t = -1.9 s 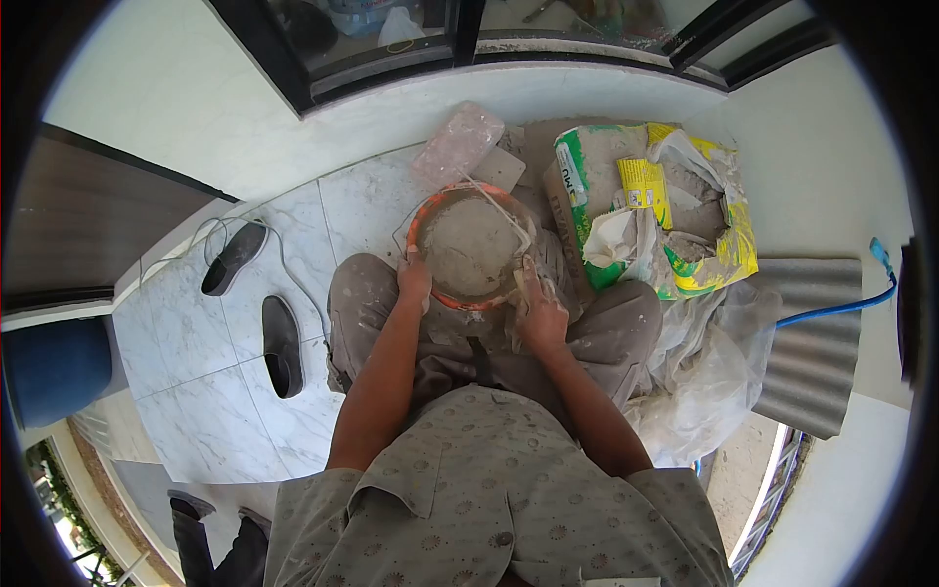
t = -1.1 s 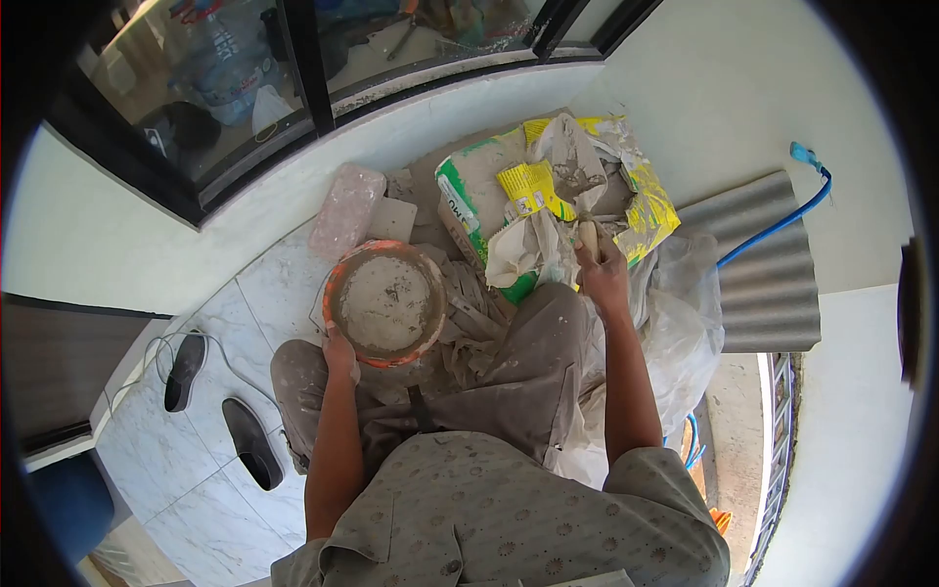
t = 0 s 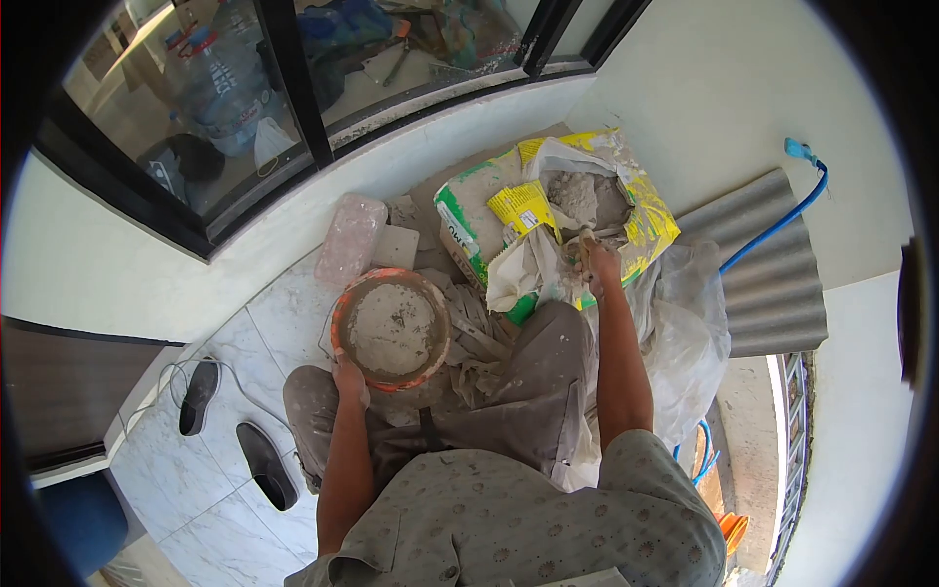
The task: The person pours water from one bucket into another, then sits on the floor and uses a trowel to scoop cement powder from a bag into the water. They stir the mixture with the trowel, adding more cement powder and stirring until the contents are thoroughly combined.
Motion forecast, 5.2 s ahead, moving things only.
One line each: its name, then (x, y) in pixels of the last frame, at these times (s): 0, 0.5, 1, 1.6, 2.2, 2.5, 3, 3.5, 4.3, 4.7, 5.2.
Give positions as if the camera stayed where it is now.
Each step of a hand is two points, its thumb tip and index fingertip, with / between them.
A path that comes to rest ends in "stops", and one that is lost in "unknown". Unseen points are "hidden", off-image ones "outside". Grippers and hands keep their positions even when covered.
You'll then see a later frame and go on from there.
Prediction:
trowel with wooden handle: (582, 235) (582, 238) (430, 338) (422, 330) (411, 317) (393, 306) (396, 304) (406, 309) (402, 307) (394, 317) (400, 318)
right hand: (586, 234)/(583, 244) (597, 274)/(592, 262) (451, 363)/(449, 333) (460, 358)/(456, 330) (397, 321)/(405, 316) (387, 299)/(397, 300) (389, 301)/(397, 303) (400, 306)/(408, 305) (395, 306)/(403, 306) (391, 312)/(399, 315) (396, 309)/(406, 309)

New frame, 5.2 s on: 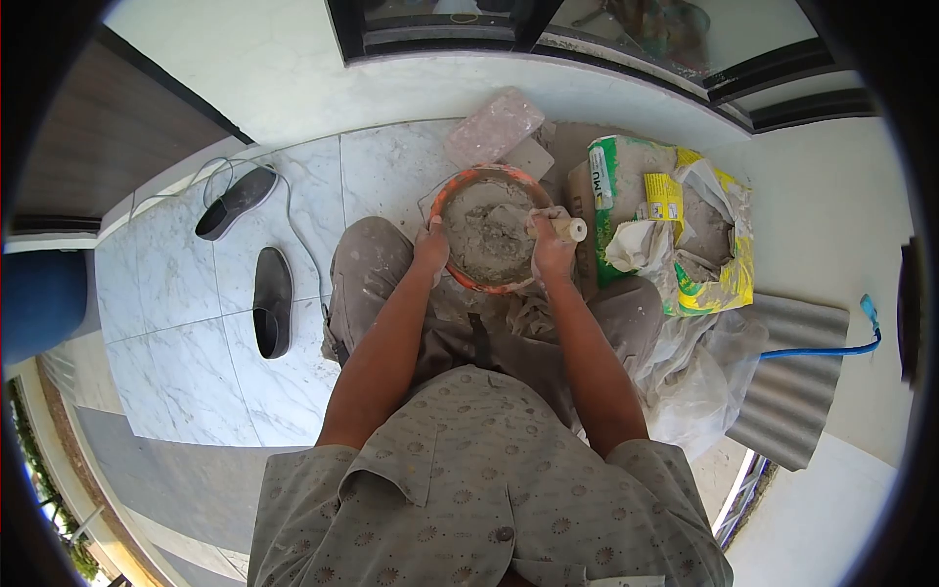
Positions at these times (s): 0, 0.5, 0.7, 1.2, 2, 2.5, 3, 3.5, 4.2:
trowel with wooden handle: (531, 222) (517, 228) (540, 208) (540, 211) (531, 198) (483, 240) (501, 221) (518, 216) (556, 200)
right hand: (533, 211)/(542, 216) (520, 219)/(528, 217) (541, 197)/(546, 202) (533, 201)/(543, 204) (526, 186)/(538, 191) (477, 251)/(488, 245) (494, 216)/(504, 222) (515, 202)/(524, 209) (562, 186)/(569, 198)

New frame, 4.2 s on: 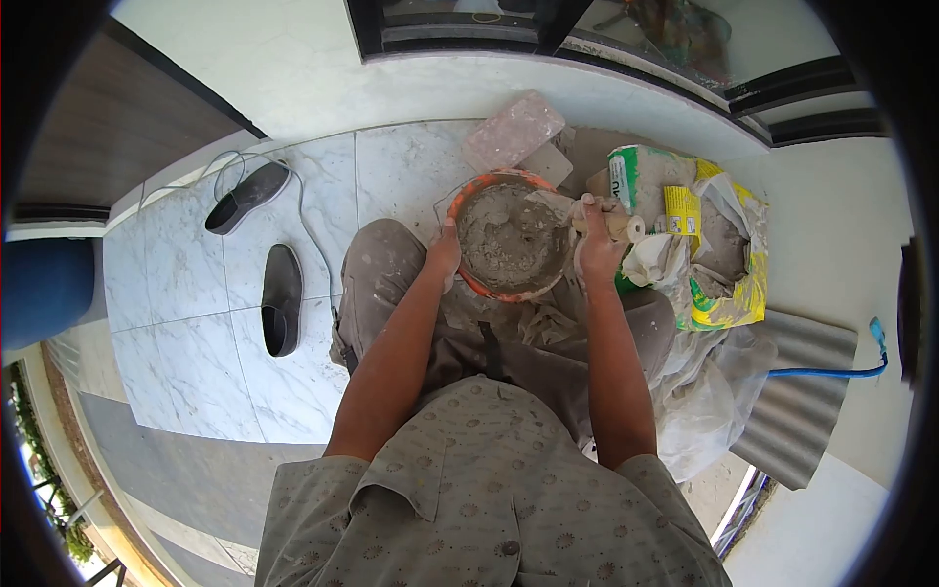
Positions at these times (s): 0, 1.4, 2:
trowel with wooden handle: (577, 213) (548, 233) (567, 219)
right hand: (584, 198)/(590, 211) (539, 224)/(548, 234) (565, 200)/(569, 207)

